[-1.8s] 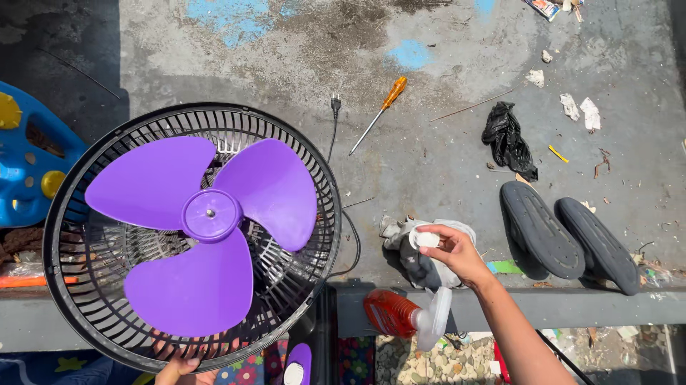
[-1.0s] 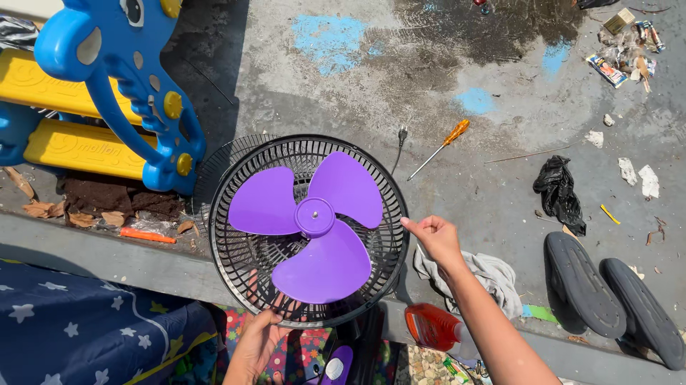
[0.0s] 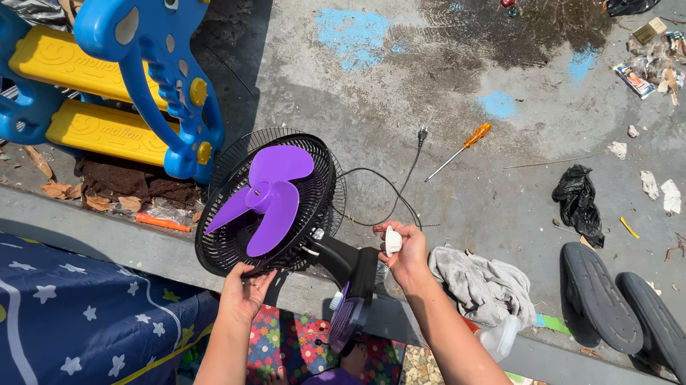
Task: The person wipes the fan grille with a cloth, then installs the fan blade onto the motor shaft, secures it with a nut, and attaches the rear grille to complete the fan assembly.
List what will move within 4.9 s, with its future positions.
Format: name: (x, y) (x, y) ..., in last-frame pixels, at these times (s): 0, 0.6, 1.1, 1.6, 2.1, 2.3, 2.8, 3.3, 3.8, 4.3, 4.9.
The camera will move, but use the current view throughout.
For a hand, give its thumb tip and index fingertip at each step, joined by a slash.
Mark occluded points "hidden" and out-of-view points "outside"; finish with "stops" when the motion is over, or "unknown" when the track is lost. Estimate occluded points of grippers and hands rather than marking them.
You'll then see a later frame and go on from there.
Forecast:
white plastic blade nut: (392, 241) (395, 219) (450, 232) (454, 229) (457, 227) (446, 219) (410, 202) (443, 217) (413, 243) (410, 254) (277, 205)
grey cloth: (482, 286) (482, 286) (498, 296) (502, 197) (477, 195) (474, 203) (435, 212) (361, 259) (424, 212) (420, 210) (367, 258)
left hand: (251, 264)/(258, 265) (397, 215)/(397, 205) (441, 217)/(453, 209) (468, 222)/(486, 223) (445, 218)/(460, 214) (437, 212)/(453, 202) (390, 194)/(415, 174) (467, 235)/(433, 178) (440, 257)/(418, 199) (427, 273)/(404, 235) (285, 229)/(244, 201)
right hand: (399, 225)/(385, 226) (421, 217)/(421, 204) (487, 327)/(498, 320) (503, 225)/(509, 202) (486, 202)/(483, 187) (483, 215)/(480, 196) (443, 232)/(439, 212) (446, 238)/(427, 222) (454, 238)/(445, 223) (437, 236)/(441, 218) (290, 195)/(275, 190)

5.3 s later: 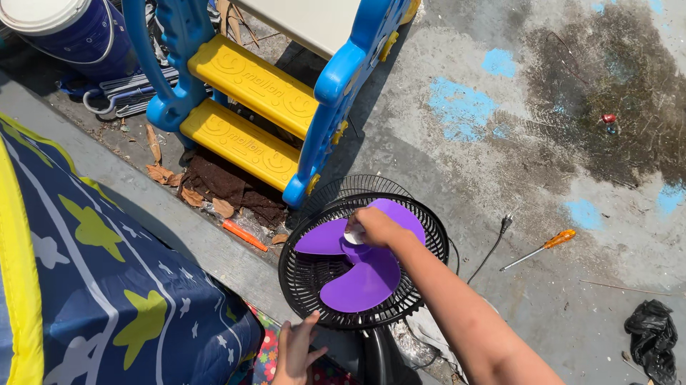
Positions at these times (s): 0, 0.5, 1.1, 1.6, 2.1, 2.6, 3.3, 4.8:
white plastic blade nut: (355, 233) (364, 242) (362, 235) (356, 221) (361, 243) (359, 221) (364, 237) (368, 239)
left hand: (313, 310)/(295, 316) (325, 312)/(324, 309) (362, 289)/(357, 272) (362, 291)/(362, 274) stops
right hand: (361, 239)/(349, 229) (354, 233)/(363, 227) (372, 238)/(355, 228) (360, 235)/(356, 221) (356, 232)/(373, 228) (367, 231)/(352, 218) (374, 237)/(359, 231) (367, 242)/(360, 236)

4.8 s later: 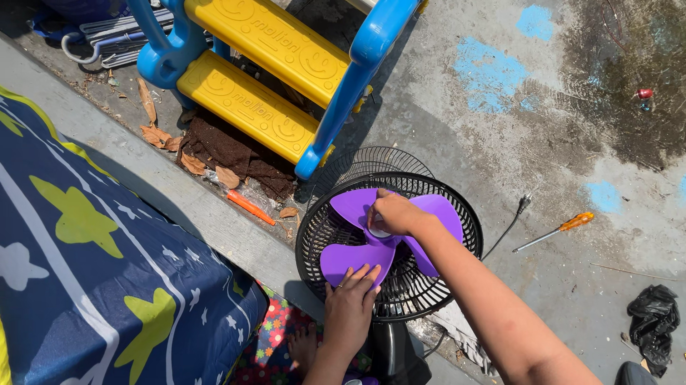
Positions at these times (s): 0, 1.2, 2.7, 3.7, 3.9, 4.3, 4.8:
right hand: (376, 228)/(369, 221) (367, 233)/(378, 211) (379, 227)/(375, 213) (379, 229)/(375, 220) (375, 232)/(371, 213) (390, 233)/(368, 221) (376, 227)/(376, 205)

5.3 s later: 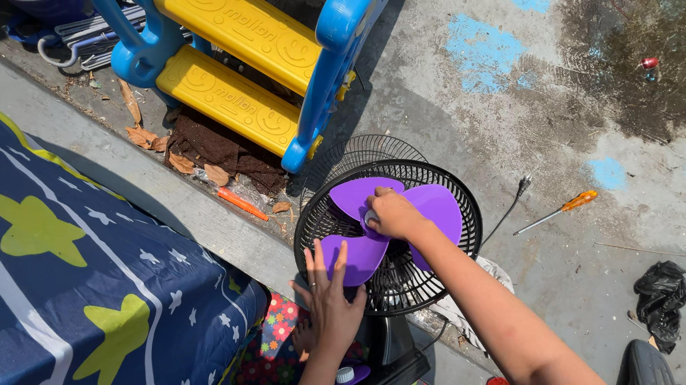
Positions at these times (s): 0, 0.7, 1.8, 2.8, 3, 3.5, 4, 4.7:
black fan with purple blades: (382, 234) (398, 239) (424, 257) (431, 264) stops
white plastic blade nut: (371, 218) (395, 224) (423, 241) (433, 250) (436, 250) (430, 252) (438, 258) (434, 257)
left hand: (356, 284)/(333, 258) (367, 313)/(363, 295) (395, 326)/(373, 291) (402, 327)/(371, 298) (404, 328)/(377, 300) (406, 334)/(374, 302) stops
right hand: (368, 223)/(368, 209) (394, 229)/(396, 214) (422, 247)/(426, 234) (434, 241)/(443, 231) (436, 250)/(430, 233) (428, 245)/(441, 235) (440, 260)/(427, 241) (433, 262)/(425, 243)

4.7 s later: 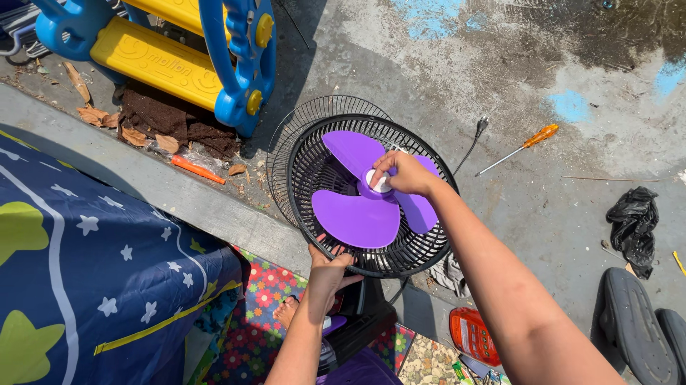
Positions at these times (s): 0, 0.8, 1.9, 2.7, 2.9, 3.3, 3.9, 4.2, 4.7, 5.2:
white plastic blade nut: (378, 181) (374, 180) (368, 174) (372, 159) (376, 157) (368, 153) (368, 152) (369, 154) (369, 152) (369, 159)
left hand: (351, 255)/(325, 231) (350, 257)/(326, 233) (344, 221)/(322, 194) (327, 200)/(339, 186) (324, 200)/(339, 187) (329, 200)/(339, 185) (331, 201)/(341, 186) (328, 202)/(341, 187) (328, 204)/(339, 188) (325, 205)/(340, 192)
right hand: (377, 185)/(369, 169) (380, 188)/(375, 174) (371, 186)/(373, 169) (361, 172)/(385, 172) (366, 176)/(382, 169) (363, 162)/(383, 173) (367, 161)/(382, 174) (369, 170)/(385, 172) (364, 165)/(382, 177) (368, 177)/(386, 173)

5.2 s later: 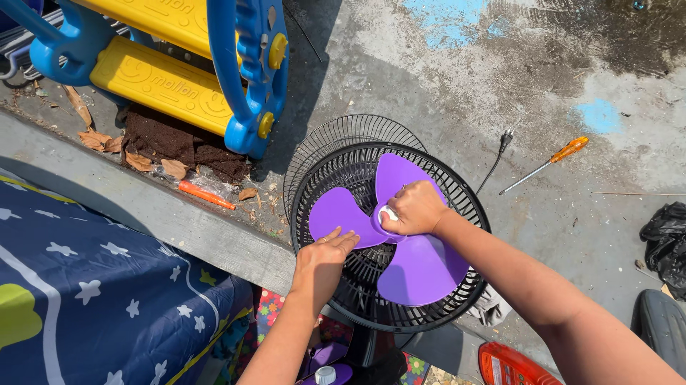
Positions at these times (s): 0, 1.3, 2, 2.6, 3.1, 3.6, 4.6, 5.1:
black fan with purple blades: (387, 228) (384, 208) (375, 170) (370, 199) (375, 219) stops
black wire fan grille: (343, 137) (343, 137) (457, 129) (681, 114) (521, 116) (433, 157) (392, 169) (398, 188)
left hand: (338, 251)/(353, 235) (335, 322)/(324, 270) (338, 293)/(326, 242) (337, 303)/(326, 266) (353, 300)/(332, 278) (355, 289)/(331, 272) (360, 291)/(336, 273) (360, 290)/(336, 273)
right hand: (383, 216)/(402, 210) (442, 250)/(437, 252) (402, 216)/(400, 219) outside (597, 151)/(596, 95) (498, 190)/(486, 147) (484, 195)/(459, 160) (482, 212)/(457, 175)

